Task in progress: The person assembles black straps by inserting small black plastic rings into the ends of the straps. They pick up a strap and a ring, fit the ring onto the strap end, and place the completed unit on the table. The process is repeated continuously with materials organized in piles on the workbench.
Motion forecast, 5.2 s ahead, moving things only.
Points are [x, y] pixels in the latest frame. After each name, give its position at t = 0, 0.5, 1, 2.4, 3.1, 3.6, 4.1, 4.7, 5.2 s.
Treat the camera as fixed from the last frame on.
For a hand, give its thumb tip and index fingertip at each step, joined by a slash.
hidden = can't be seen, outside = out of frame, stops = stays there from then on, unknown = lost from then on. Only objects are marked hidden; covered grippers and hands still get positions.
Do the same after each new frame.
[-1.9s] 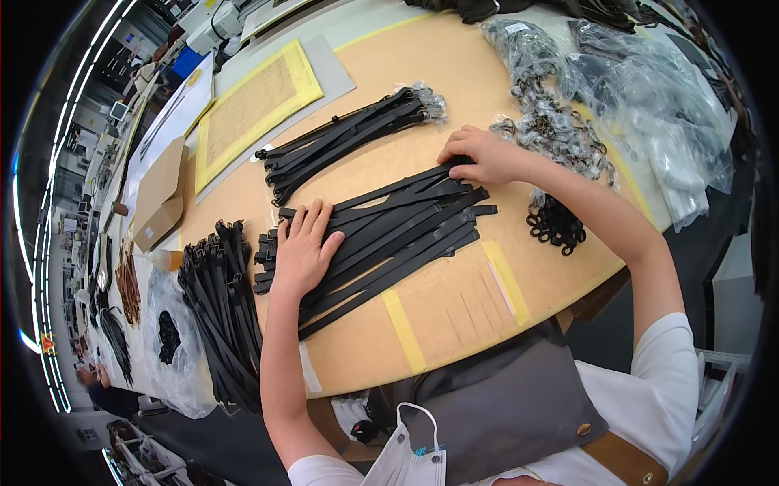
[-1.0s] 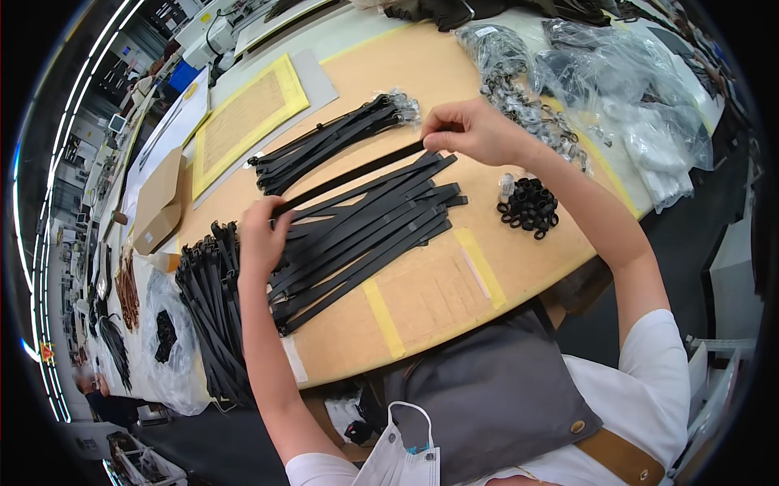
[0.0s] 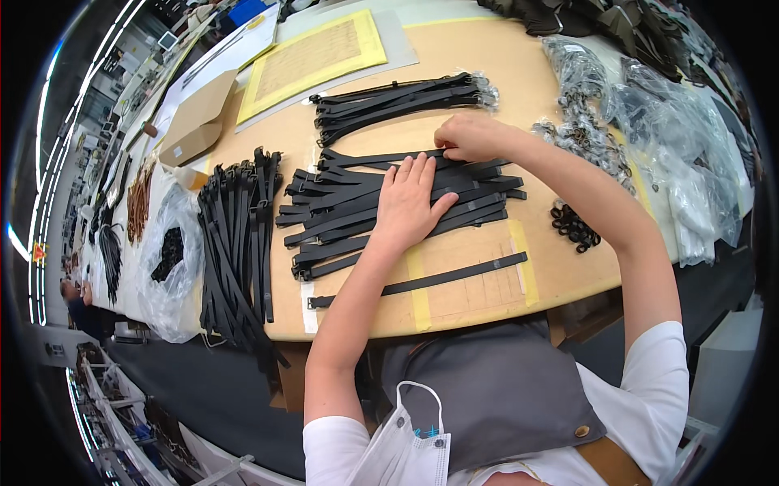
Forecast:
black strap with buckle: [408, 156] [360, 112] [355, 122] [410, 224] [413, 226] [409, 222] [415, 223] [413, 217] [422, 216]
small black ring: hidden hidden hidden [572, 162] [522, 194] [496, 198] [498, 202] [493, 192] [491, 193]
left hand: [453, 194]/[430, 158] [457, 195]/[434, 158] [445, 217]/[401, 133] [471, 215]/[470, 199] [466, 218]/[466, 203] [458, 211]/[463, 196] [459, 217]/[465, 201] [457, 208]/[462, 192] [460, 209]/[464, 196]
right hand: [451, 152]/[446, 146] [427, 79]/[421, 77] [489, 103]/[478, 112] [576, 170]/[575, 166] [526, 195]/[524, 195] [506, 186]/[491, 185] [507, 193]/[497, 186] [506, 183]/[500, 182] [499, 193]/[510, 194]

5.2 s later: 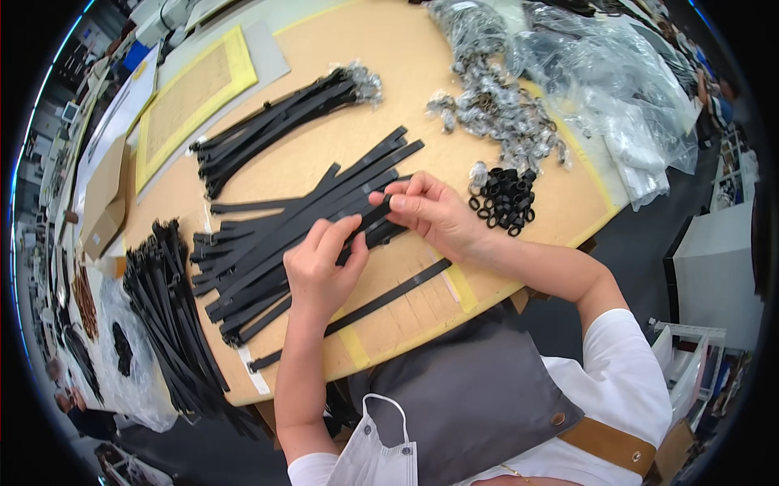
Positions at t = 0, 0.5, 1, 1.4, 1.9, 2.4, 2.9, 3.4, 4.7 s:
black strap with buckle: [314, 261] [304, 275] [298, 283] [302, 278] [302, 274] [283, 283] [296, 285] stops
small black ring: [387, 204] [366, 225] hidden hidden hidden hidden hidden hidden [333, 247]
plastic-wrapped metal clasp: hidden [439, 106] [442, 117] [462, 136] [459, 155] [360, 217] [366, 238] [362, 243] [369, 223]
left hand: [357, 235]/[355, 221] [379, 240]/[370, 211] [365, 241]/[362, 219] [365, 243]/[365, 222] [369, 241]/[364, 222] [355, 225]/[347, 223] [366, 239]/[365, 245] [361, 236]/[359, 245] [357, 246]/[345, 228]
right hand: [397, 201]/[410, 199] [394, 171]/[398, 156] [443, 121]/[440, 115] [475, 143]/[467, 140] [466, 157]/[461, 148] [389, 221]/[383, 210] [378, 256]/[379, 235] [376, 244]/[378, 233] [385, 220]/[370, 204]

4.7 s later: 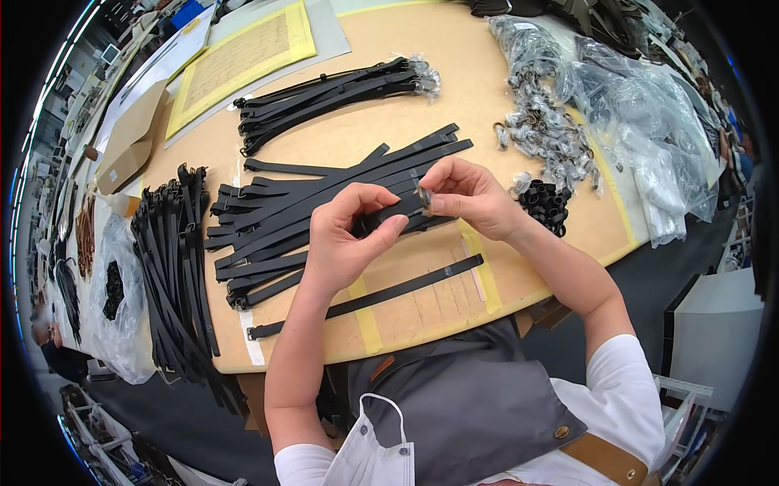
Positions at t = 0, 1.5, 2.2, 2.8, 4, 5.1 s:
black strap with buckle: [324, 248] [324, 248] [327, 259] [326, 257] [324, 262] [326, 264]
small black ring: [375, 220] [380, 226] [385, 233] [390, 239] [395, 244] hidden
plastic-wrapped metal clasp: [424, 198] [416, 217] [423, 233] [416, 233] hidden [423, 240]
left hand: [399, 224]/[391, 203] [404, 230]/[398, 212] [411, 245]/[411, 229] [410, 249]/[401, 231] [413, 250]/[411, 232] [418, 255]/[396, 264]
right hand: [434, 203]/[421, 185] [426, 223]/[420, 204] [429, 232]/[418, 229] [417, 234]/[422, 243] [416, 242]/[423, 247] [417, 258]/[420, 257]

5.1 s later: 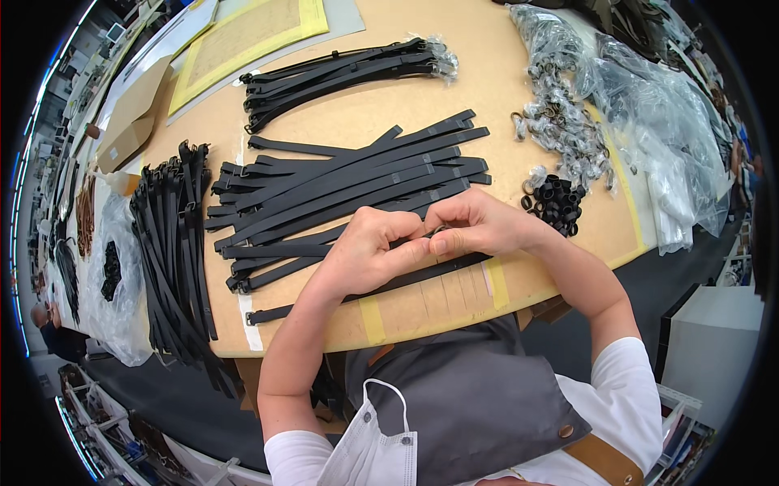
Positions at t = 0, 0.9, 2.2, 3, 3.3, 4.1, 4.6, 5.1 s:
black strap with buckle: [371, 289] [371, 289] [381, 265] [381, 244] [382, 243] [379, 260] [358, 251] [362, 248]
black strap with buckle: [332, 252] [341, 80] [346, 92] stops
small black ring: hidden [352, 67] [336, 94] stops
plastic-wrapped metal clasp: [438, 231] [436, 58] [459, 85] stops
small black ring: hidden hidden [504, 194] [479, 196] [480, 199] [427, 230] [415, 227] [403, 225]
plastic-wrapped metal clasp: hidden hidden [525, 128] [525, 128] [525, 128] [496, 147] [473, 162] [442, 211]
left hand: [430, 245]/[406, 253] [266, 116]/[267, 102] [450, 239]/[441, 220] [439, 228]/[428, 208] [437, 229]/[431, 210] [448, 236]/[442, 211] [427, 211]/[415, 190] [431, 225]/[422, 204]
right hand: [429, 248]/[430, 247] [429, 62]/[439, 75] [510, 198]/[505, 189] [490, 183]/[470, 178] [490, 187]/[475, 184] [505, 133]/[512, 131] [483, 172]/[480, 160] [461, 218]/[455, 190]

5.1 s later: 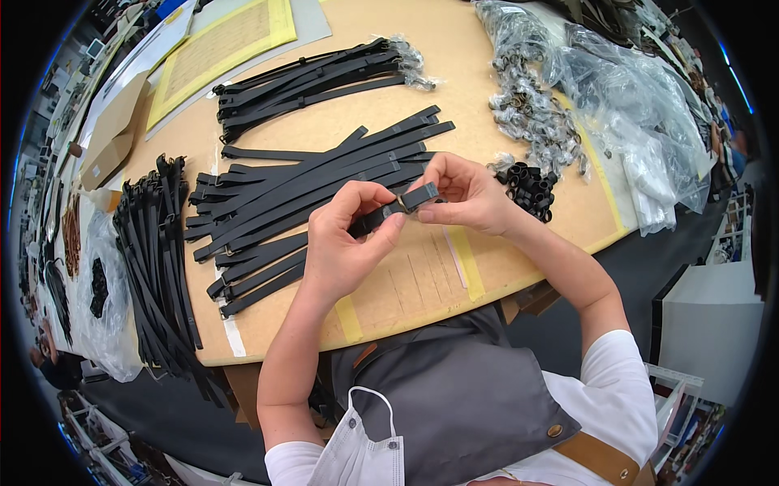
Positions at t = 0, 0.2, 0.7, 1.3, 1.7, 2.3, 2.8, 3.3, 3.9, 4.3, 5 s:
black strap with buckle: [326, 245] [330, 249] [326, 258] [329, 269] [328, 270] [324, 270] [327, 271] [330, 275] [332, 218] [318, 98] [306, 102]
small black ring: [369, 222] [371, 227] [379, 236] [389, 246] [390, 247] hidden hidden hidden [421, 185] [357, 87] [356, 90]
plastic-wrapped metal clasp: [404, 205] [407, 214] [421, 231] hidden hidden hidden hidden hidden [452, 170] [439, 132] [419, 82]
left hand: [397, 220]/[386, 200] [398, 228]/[390, 208] [412, 246]/[413, 227] [410, 250]/[404, 229] [411, 250]/[405, 232] [416, 252]/[412, 235] [420, 254]/[416, 237] [429, 264]/[417, 247] [271, 252]/[265, 232] [256, 120]/[256, 104] [379, 232]/[374, 214]
right hand: [426, 212]/[418, 184] [432, 202]/[419, 191] [416, 244]/[415, 242] [418, 240]/[425, 244] [419, 240]/[425, 244] [423, 241]/[426, 246] [420, 244]/[432, 254] [424, 252]/[451, 251] [438, 172]/[466, 181] [393, 71]/[401, 69] [446, 204]/[445, 189]

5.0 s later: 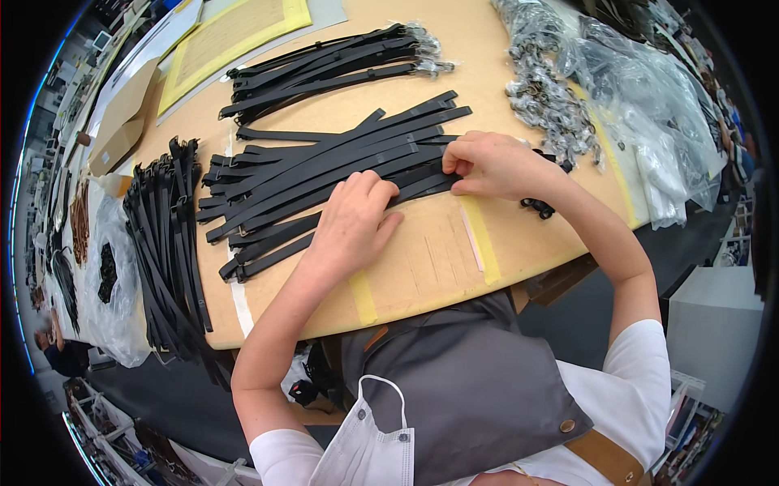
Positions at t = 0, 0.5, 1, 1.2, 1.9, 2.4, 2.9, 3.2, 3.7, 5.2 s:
black strap with buckle: [342, 226] [358, 223] [357, 232] [366, 238] [355, 235] [358, 251] [357, 250] [357, 239] [356, 238] [361, 249]
small black ring: hidden hidden hidden hidden hidden hidden [515, 163] [477, 178] [460, 191] [432, 228]
left hand: [395, 214]/[391, 195] [407, 201]/[395, 191] [405, 205]/[399, 200] [408, 211]/[404, 203] [399, 203]/[395, 199] [409, 233]/[409, 211] [422, 230]/[424, 205] [416, 221]/[416, 198] [414, 220]/[417, 199] [435, 245]/[439, 207]
right hand: [462, 188]/[462, 172] [462, 190]/[458, 170] [452, 196]/[450, 184] [450, 196]/[448, 184] [448, 198]/[449, 186] [466, 194]/[461, 184] [511, 167]/[513, 157] [484, 170]/[469, 169] [469, 184]/[456, 178] [454, 225]/[442, 205]

